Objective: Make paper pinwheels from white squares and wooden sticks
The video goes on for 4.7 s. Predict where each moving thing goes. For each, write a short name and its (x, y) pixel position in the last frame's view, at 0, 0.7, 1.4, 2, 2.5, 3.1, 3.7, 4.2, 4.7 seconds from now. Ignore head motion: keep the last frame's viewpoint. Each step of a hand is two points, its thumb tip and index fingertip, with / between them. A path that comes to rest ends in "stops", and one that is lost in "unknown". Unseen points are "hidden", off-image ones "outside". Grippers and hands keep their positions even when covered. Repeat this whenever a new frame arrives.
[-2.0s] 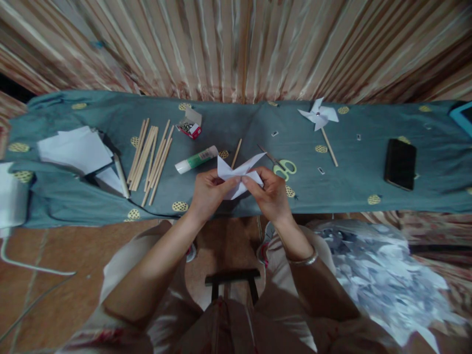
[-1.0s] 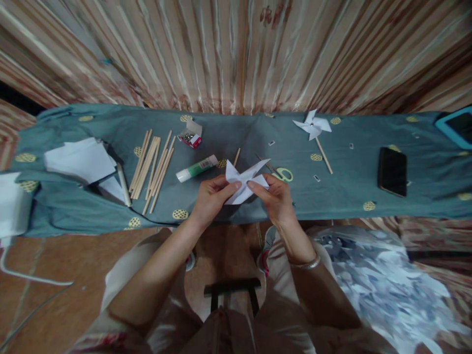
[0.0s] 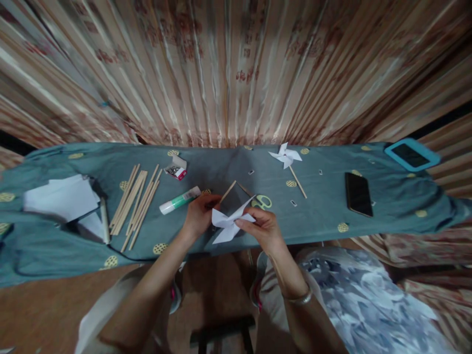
white paper pinwheel head: (232, 222) (227, 224) (228, 228) (231, 222) (233, 211) (226, 219) (222, 230) (225, 234) (226, 234)
wooden stick: (224, 196) (226, 215) (230, 221) (218, 226) (214, 232) (198, 273) (208, 299) (218, 299) (219, 296)
left hand: (222, 204)/(223, 202) (217, 229)/(216, 237) (214, 237)/(213, 246) (216, 233)/(219, 233) (219, 233)/(222, 229) (221, 246)/(221, 244) (224, 264)/(226, 256) (230, 266)/(230, 261) (230, 265)/(230, 261)
right hand: (235, 222)/(235, 221) (240, 227)/(233, 227) (243, 234)/(234, 229) (238, 224)/(238, 222) (235, 214)/(237, 209) (226, 222)/(226, 217) (218, 235)/(226, 230) (228, 235)/(237, 234) (228, 235)/(237, 230)

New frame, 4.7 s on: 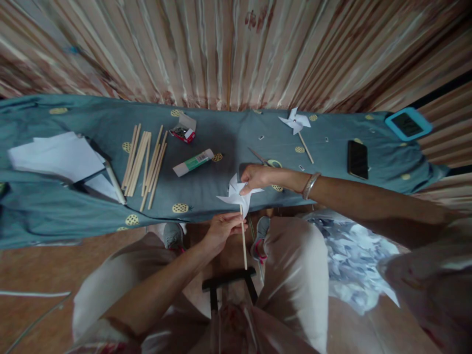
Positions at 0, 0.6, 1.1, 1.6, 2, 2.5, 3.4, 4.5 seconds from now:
white paper pinwheel head: (240, 194) (239, 194) (238, 194) (237, 193) (242, 181) (219, 146) (236, 139) (240, 142)
wooden stick: (244, 239) (246, 239) (250, 237) (244, 235) (243, 226) (230, 188) (240, 178) (243, 186)
left hand: (248, 217)/(245, 217) (250, 217)/(247, 218) (252, 217)/(249, 218) (248, 216)/(246, 216) (249, 209)/(247, 208) (233, 172)/(229, 173) (245, 171)/(240, 172) (248, 175)/(244, 174)
right hand: (242, 195)/(252, 189) (242, 195)/(250, 188) (243, 194)/(249, 189) (238, 196)/(248, 193) (252, 159)/(247, 167) (226, 204)/(233, 209) (253, 157)/(247, 164) (248, 156)/(246, 165)

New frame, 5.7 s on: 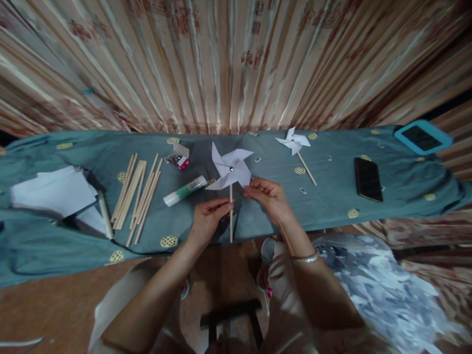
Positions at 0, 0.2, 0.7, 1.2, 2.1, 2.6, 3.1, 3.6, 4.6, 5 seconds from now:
white paper pinwheel head: (231, 168) (231, 168) (234, 170) (237, 171) (235, 169) (231, 166) (232, 165) (232, 165) (242, 174) (242, 173)
wooden stick: (232, 211) (231, 211) (233, 213) (235, 219) (233, 216) (231, 211) (232, 209) (232, 209) (238, 218) (239, 220)
left hand: (237, 205)/(232, 201) (237, 205)/(233, 202) (238, 206)/(235, 202) (241, 208)/(238, 205) (240, 206)/(235, 202) (237, 202)/(233, 199) (239, 201)/(232, 198) (239, 202)/(234, 198) (246, 210)/(242, 207) (246, 210)/(242, 206)
right hand: (244, 189)/(247, 192) (241, 193)/(244, 196) (235, 198)/(238, 200) (267, 172)/(267, 174) (257, 177)/(257, 183) (249, 183)/(250, 188) (241, 188)/(244, 193) (235, 192)/(239, 197) (258, 181)/(256, 176) (253, 183)/(253, 178)

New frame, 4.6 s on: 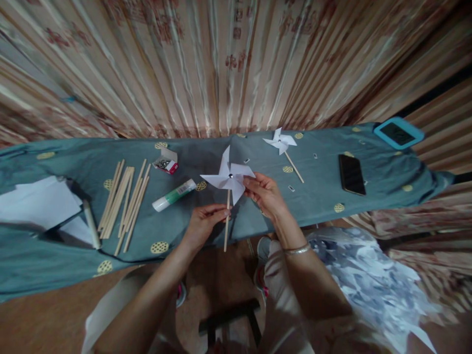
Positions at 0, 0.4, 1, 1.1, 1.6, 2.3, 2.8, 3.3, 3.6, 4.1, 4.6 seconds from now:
right hand: (243, 182)/(243, 177) (239, 184)/(240, 180) (243, 179)/(236, 186) (242, 180)/(234, 187) (241, 182)/(241, 185) (233, 188)/(237, 197) (228, 193)/(232, 200) (226, 196)/(229, 204) (255, 175)/(256, 184) (248, 179)/(249, 183) (246, 180)/(247, 186)

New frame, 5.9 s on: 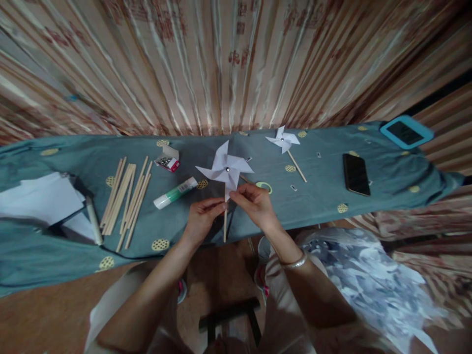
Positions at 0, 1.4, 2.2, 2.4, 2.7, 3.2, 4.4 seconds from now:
white paper pinwheel head: (227, 168) (274, 134) stops
wooden stick: (226, 216) (280, 166) (278, 163) (274, 169) stops
white paper pinwheel on a stick: (283, 141) (283, 141) (283, 141) (283, 141) (283, 141) (283, 142) (294, 139)
left hand: (231, 204)/(227, 201) (215, 206)/(215, 198) (214, 208)/(215, 201) (209, 209)/(210, 202) (197, 215)/(199, 207) (199, 214)/(201, 206) (203, 213)/(204, 206)
right hand: (229, 193)/(235, 200) (282, 171)/(285, 173) (282, 168)/(290, 167) (268, 172)/(269, 170) (297, 163)/(297, 163) (283, 165)/(287, 166) (305, 160)/(308, 162)

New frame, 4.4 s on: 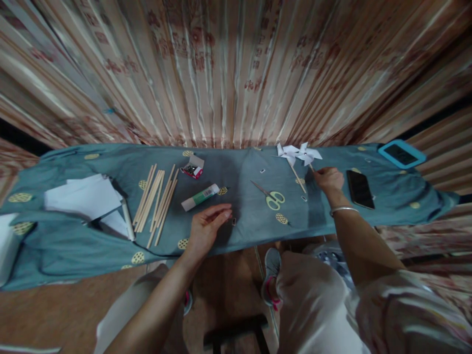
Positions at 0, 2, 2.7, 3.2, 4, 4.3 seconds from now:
white paper pinwheel head: (287, 152) (306, 153) (299, 156) stops
wooden stick: (298, 178) (311, 172) (311, 183) stops
left hand: (233, 212)/(230, 207) (230, 213)/(228, 207) (222, 313)/(234, 314) (186, 330)/(177, 329) (113, 211)/(109, 201) (109, 210)/(109, 205)
right hand: (313, 174)/(316, 175) (307, 174)/(309, 175) (248, 194)/(246, 194) stops

